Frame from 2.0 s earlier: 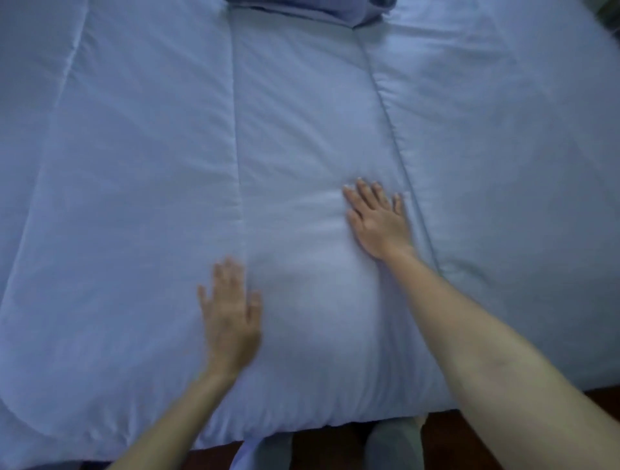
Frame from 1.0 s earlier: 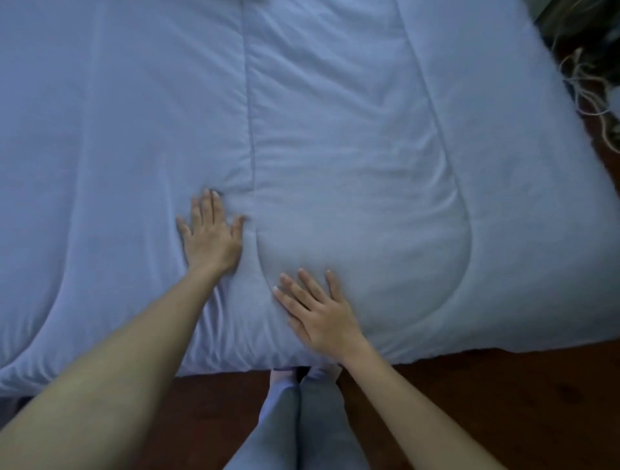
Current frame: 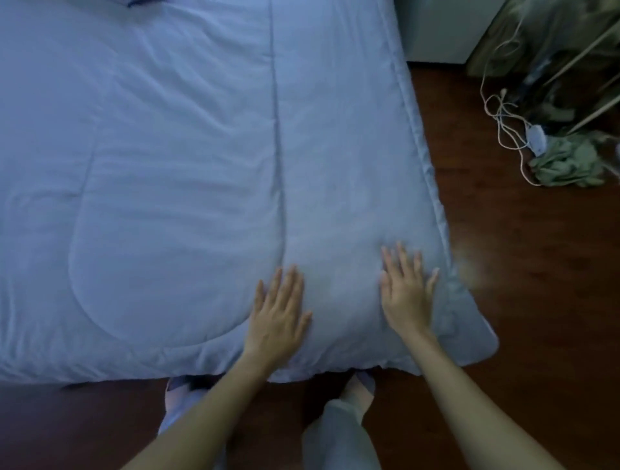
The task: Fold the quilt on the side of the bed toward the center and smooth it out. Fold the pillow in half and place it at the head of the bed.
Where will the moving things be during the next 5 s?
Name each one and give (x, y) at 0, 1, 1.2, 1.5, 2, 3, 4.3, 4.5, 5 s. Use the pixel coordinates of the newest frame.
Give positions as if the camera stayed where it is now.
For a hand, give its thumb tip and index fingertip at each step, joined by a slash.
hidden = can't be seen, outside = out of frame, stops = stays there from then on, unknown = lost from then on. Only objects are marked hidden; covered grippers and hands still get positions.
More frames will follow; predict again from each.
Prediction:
left hand: (313, 311)/(299, 279) (372, 251)/(359, 234) (437, 149)/(438, 132) (564, 75)/(563, 53) (487, 99)/(470, 91) (298, 102)/(275, 104) (353, 62)/(331, 79) (338, 66)/(322, 89) outside
right hand: (374, 268)/(377, 246) (431, 226)/(418, 219) (491, 120)/(472, 116) outside/(618, 31) (582, 0)/(560, 15) (341, 46)/(334, 49) (351, 7)/outside (342, 17)/(324, 16) outside

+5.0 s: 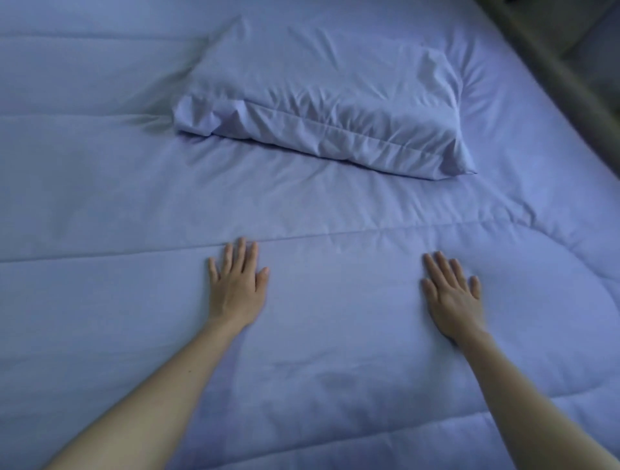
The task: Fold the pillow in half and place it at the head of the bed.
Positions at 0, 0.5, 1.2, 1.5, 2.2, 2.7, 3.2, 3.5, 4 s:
lavender pillow: (327, 99) (334, 98) (331, 128) (357, 212) (367, 262) (338, 277) (324, 296) stops
left hand: (268, 270)/(251, 245) (296, 266)/(265, 237) (293, 260)/(270, 241) (284, 278)/(291, 282) (331, 345)/(283, 335) (277, 344)/(268, 348) (310, 392)/(287, 341) (290, 369)/(268, 320) (354, 328)/(347, 282)
right hand: (434, 281)/(436, 257) (418, 153)/(440, 110) (398, 185)/(399, 177) (348, 305)/(344, 294) (452, 315)/(471, 318) (474, 353)/(462, 314) (436, 345)/(454, 301) (365, 447)/(339, 389) (413, 225)/(414, 201)

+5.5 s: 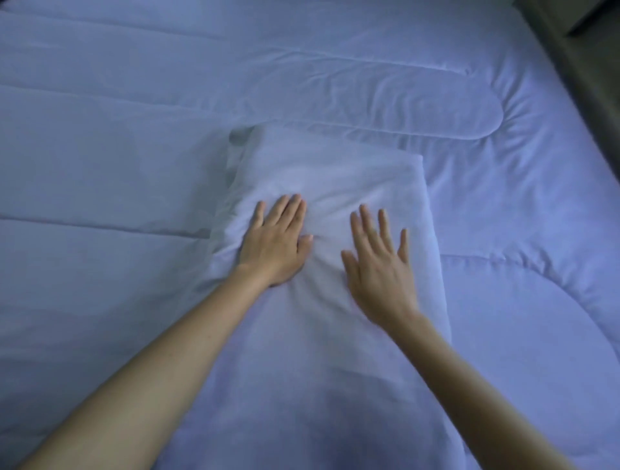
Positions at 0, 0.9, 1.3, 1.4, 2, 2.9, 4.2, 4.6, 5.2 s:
lavender pillow: (325, 291) (325, 291) (325, 291) (325, 291) (325, 291) (410, 338) outside outside outside
left hand: (305, 236)/(297, 203) (299, 410)/(288, 354) (276, 450)/(267, 390) (258, 417)/(244, 363) (268, 262)/(242, 230) (412, 398)/(426, 407) outside outside outside
right hand: (342, 254)/(350, 220) (353, 420)/(359, 365) outside/(351, 410) (391, 409)/(411, 365) (426, 275)/(432, 260) (614, 388)/(565, 343) outside outside outside

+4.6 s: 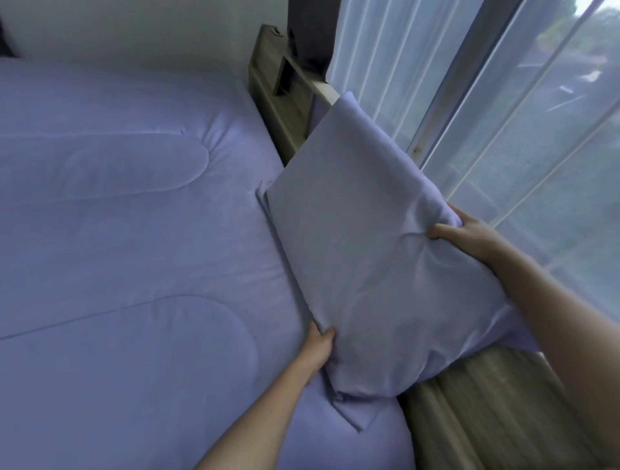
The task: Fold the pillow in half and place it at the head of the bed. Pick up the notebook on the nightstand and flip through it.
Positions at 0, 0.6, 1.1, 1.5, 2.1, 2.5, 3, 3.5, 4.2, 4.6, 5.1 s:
lavender pillow: (376, 262) (391, 297) stops
left hand: (331, 329)/(326, 319) (316, 317)/(323, 308) (344, 464)/(365, 462) outside unknown
right hand: (426, 231)/(430, 199) (430, 282)/(450, 247) outside outside unknown

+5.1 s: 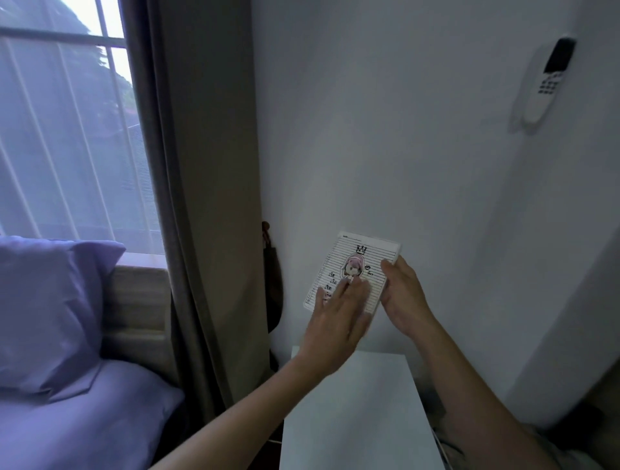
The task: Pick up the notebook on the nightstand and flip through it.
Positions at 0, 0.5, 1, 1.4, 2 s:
white picture frame with cartoon girl: (353, 275) (354, 287) (347, 302) (342, 379) (341, 413)
left hand: (359, 306)/(357, 276) (324, 289)/(314, 240) (319, 310)/(314, 264) (329, 396)/(313, 346) (344, 455)/(313, 397)
right hand: (381, 264)/(370, 252) (381, 261)/(386, 235) (371, 289)/(381, 261) (359, 373)/(366, 345) (360, 412)/(361, 383)

